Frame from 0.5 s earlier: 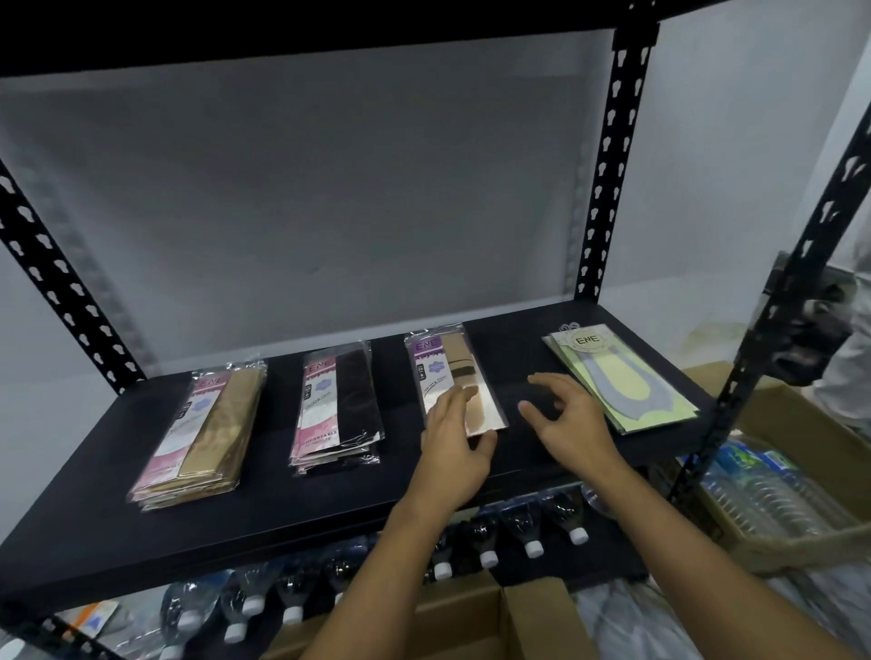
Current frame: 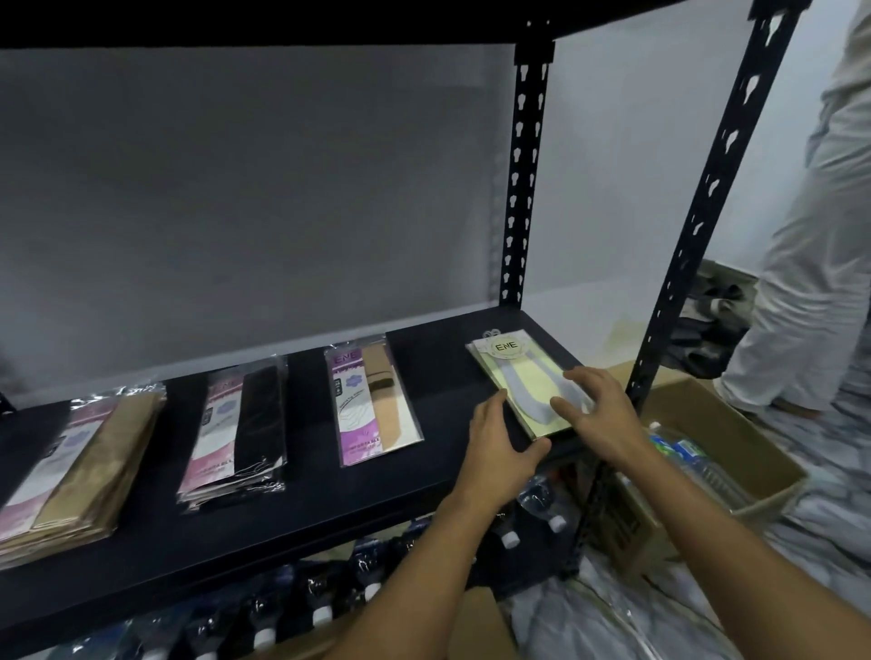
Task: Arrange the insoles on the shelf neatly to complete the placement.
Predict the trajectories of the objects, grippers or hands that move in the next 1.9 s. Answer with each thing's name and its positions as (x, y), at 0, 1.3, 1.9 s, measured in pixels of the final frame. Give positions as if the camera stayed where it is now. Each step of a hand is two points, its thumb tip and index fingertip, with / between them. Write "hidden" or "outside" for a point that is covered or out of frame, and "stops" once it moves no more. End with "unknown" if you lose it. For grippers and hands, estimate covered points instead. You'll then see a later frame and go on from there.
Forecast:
stack of pale green insole packs: (528, 382) (529, 379) (493, 374)
left hand: (549, 439)/(508, 387) (547, 431)/(525, 401) (510, 421)/(494, 390)
right hand: (553, 402)/(562, 378) (555, 402)/(564, 378) (515, 397)/(526, 373)

